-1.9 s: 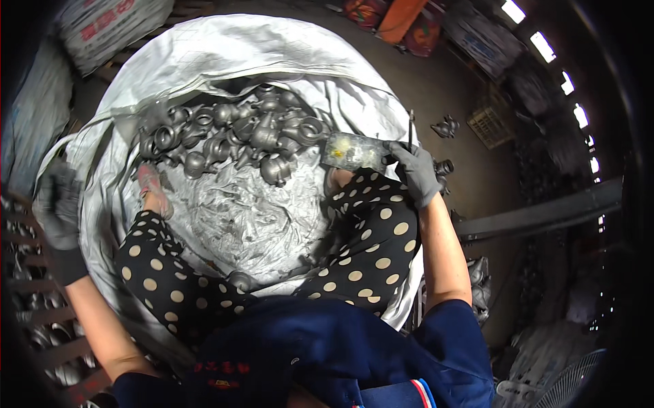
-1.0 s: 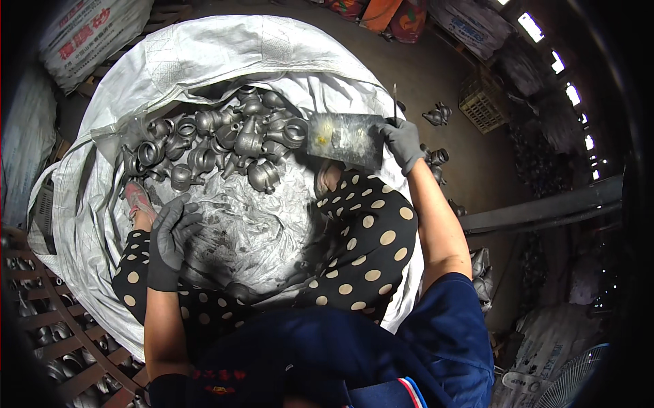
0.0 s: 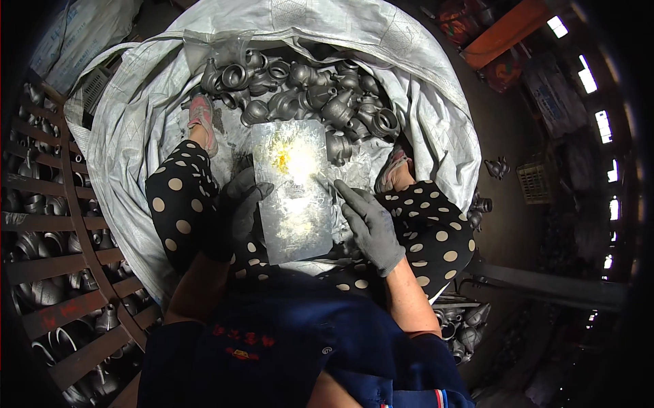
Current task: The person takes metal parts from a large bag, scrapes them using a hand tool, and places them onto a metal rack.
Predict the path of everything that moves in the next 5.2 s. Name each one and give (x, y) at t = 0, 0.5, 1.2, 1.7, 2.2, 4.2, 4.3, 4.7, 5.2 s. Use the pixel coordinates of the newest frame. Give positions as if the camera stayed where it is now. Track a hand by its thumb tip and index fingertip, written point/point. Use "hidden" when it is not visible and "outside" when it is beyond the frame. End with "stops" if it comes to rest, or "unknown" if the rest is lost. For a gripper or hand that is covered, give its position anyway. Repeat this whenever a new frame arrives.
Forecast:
metal sheet with yellow putty: (292, 191) (298, 194) (302, 180) (460, 171) (436, 292) (443, 313) stops
thin metal scraper blade: (332, 186) (328, 187) (441, 217) (508, 238) (443, 332) hidden hidden hidden (502, 239)
gray metal valve casting: hidden hidden hidden (452, 352) (452, 352) (441, 350) (441, 351) (445, 363) (432, 244)
left hand: (265, 187)/(273, 171) (274, 191)/(281, 178) (269, 169)/(282, 154) (359, 146)/(368, 135) (286, 144)/(293, 139) (285, 151)/(293, 146) (286, 151)/(294, 147) (292, 143)/(299, 138) (345, 187)/(364, 168)
right hand: (347, 208)/(341, 181) (342, 208)/(338, 185) (359, 208)/(350, 201) (481, 241)/(476, 240) (428, 326)/(428, 332) (421, 346)/(431, 340) (423, 347)/(432, 341) (452, 363)/(461, 351) (445, 246)/(453, 215)

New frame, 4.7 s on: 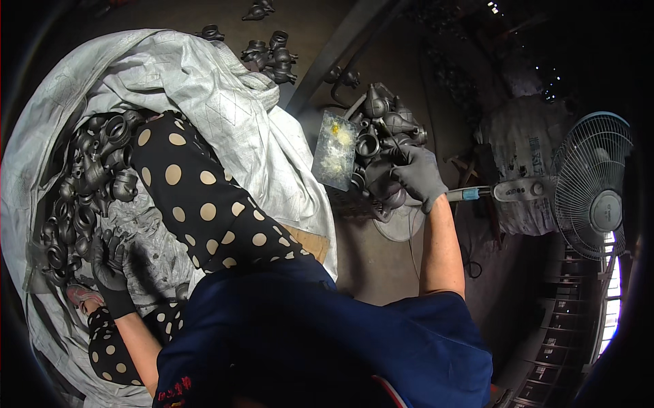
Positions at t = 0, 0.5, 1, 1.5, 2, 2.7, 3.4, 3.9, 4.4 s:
thin metal scraper blade: hidden (126, 110) (109, 180) (114, 181) (113, 179) (121, 248) (127, 255) (126, 249) (129, 257)
gray metal valve casting: (386, 182) (78, 247) (81, 268) (87, 259) (102, 262) (94, 276) (99, 275) (96, 277) (92, 279)
left hand: (98, 242)/(99, 231) (92, 251)/(92, 217) (96, 281)/(85, 264) (101, 273)/(95, 260) (147, 262)/(109, 235) (137, 266)/(96, 254) (143, 268)/(99, 259) (138, 271)/(102, 257) (130, 272)/(101, 258)
right hand: (396, 171)/(387, 152) (114, 200)/(101, 170) (107, 220)/(103, 207) (112, 219)/(110, 206) (110, 215)/(109, 207) (142, 243)/(120, 237) (152, 250)/(125, 247) (146, 248)/(135, 239) (150, 257)/(134, 250)

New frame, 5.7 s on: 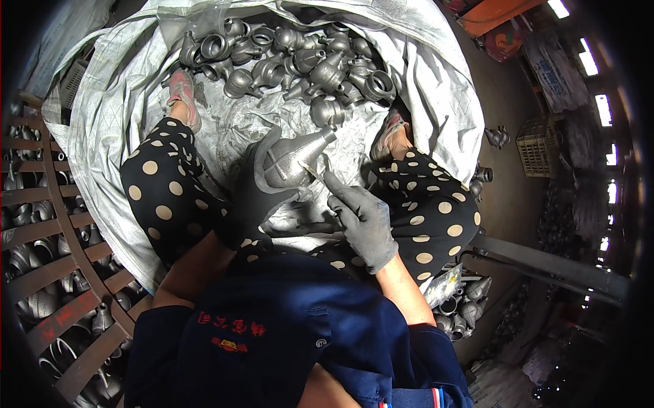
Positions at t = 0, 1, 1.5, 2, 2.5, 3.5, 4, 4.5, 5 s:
thin metal scraper blade: (315, 173) (317, 180) (316, 180) (317, 180) (320, 178) (353, 178) (354, 184) (362, 184) (360, 182)
gray metal valve casting: (290, 162) (291, 163) (290, 165) (289, 164) (289, 163) (314, 174) (315, 191) (320, 188) (320, 185)
left hand: (299, 193)/(276, 133) (299, 195)/(279, 135) (298, 193)/(278, 136) (300, 196)/(279, 137) (302, 198)/(281, 137) (317, 196)/(311, 148) (299, 195)/(307, 174) (299, 185)/(311, 164) (309, 191)/(313, 167)
right hand: (334, 202)/(329, 175) (336, 206)/(328, 181) (336, 208)/(327, 178) (336, 207)/(328, 178) (336, 204)/(330, 184) (326, 195)/(321, 190) (331, 211)/(322, 199) (338, 206)/(330, 199) (337, 203)/(328, 198)

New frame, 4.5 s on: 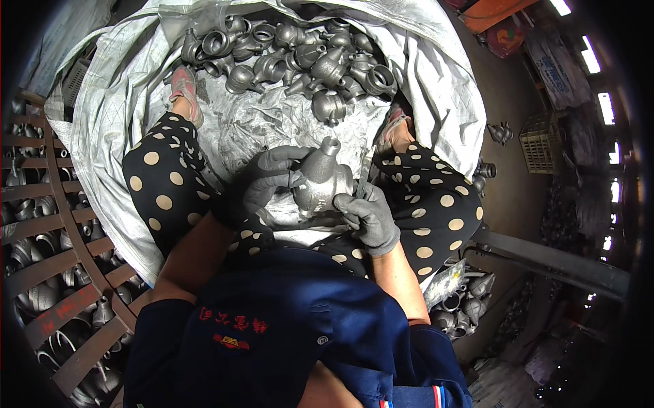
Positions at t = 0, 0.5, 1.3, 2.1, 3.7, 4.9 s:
thin metal scraper blade: (363, 175) (360, 174) (376, 167) hidden (349, 160) (353, 175)
gray metal valve casting: (321, 180) (321, 176) (330, 168) (311, 175) hidden hidden
left hand: (299, 176)/(312, 155) (309, 182)/(314, 159) (319, 202)/(328, 165) (309, 192)/(300, 141) unknown
right hand: (339, 198)/(331, 190) (338, 194)/(329, 189) (353, 179)/(345, 178) (333, 175)/(330, 152) (344, 176)/(334, 163) (346, 190)/(337, 178)

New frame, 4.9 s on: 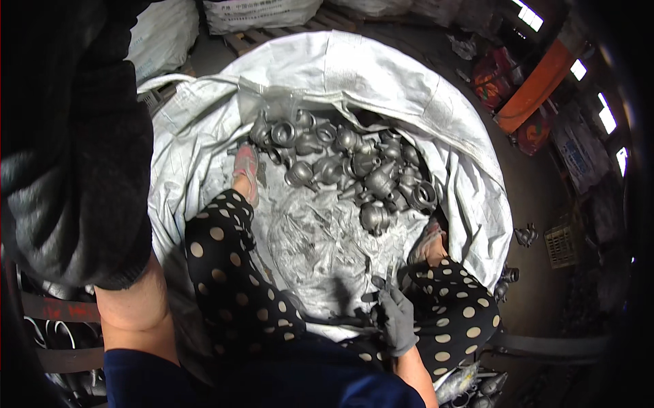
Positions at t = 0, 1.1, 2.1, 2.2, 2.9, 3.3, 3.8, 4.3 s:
thin metal scraper blade: (388, 279) (378, 273) (418, 236) (417, 237) (403, 268) (395, 266) (385, 263) (385, 264)
gray metal valve casting: (375, 217) (366, 211) (358, 271) (357, 272) (357, 272) (349, 262) (342, 245) (343, 239)
left hand: (25, 176)/(86, 23) (379, 231)/(387, 224) (336, 294)/(349, 276) (334, 297)/(349, 276) (341, 297)/(359, 279) (336, 281)/(347, 258) (335, 272)/(340, 256) (338, 268)/(349, 239)
right hand: (381, 292)/(374, 280) (377, 284)/(369, 273) (389, 249)/(388, 234) (387, 251)/(388, 235) (372, 272)/(381, 252) (362, 280)/(371, 254) (372, 267)/(354, 275) (358, 281)/(359, 252)

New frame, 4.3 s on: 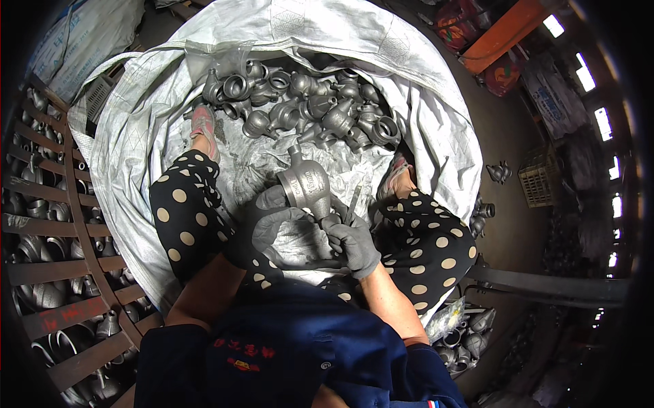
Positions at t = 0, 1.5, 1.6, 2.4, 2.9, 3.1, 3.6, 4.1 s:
thin metal scraper blade: (353, 205) hidden hidden (364, 198) (325, 205) (319, 206) (339, 199) (342, 204)
gray metal valve casting: (307, 185) (319, 206) (320, 205) (315, 208) (170, 106) (29, 116) hidden hidden
left hand: (303, 214)/(311, 183) (308, 236)/(315, 222) (307, 236)/(315, 223) (295, 210)/(304, 204) (147, 116)/(163, 104) unknown
right hand: (326, 224)/(325, 196) (349, 208)/(334, 188) (349, 208)/(336, 186) (338, 222)/(335, 185) (350, 209)/(341, 196) (342, 213)/(333, 199) (333, 215)/(328, 198) (338, 217)/(333, 205)

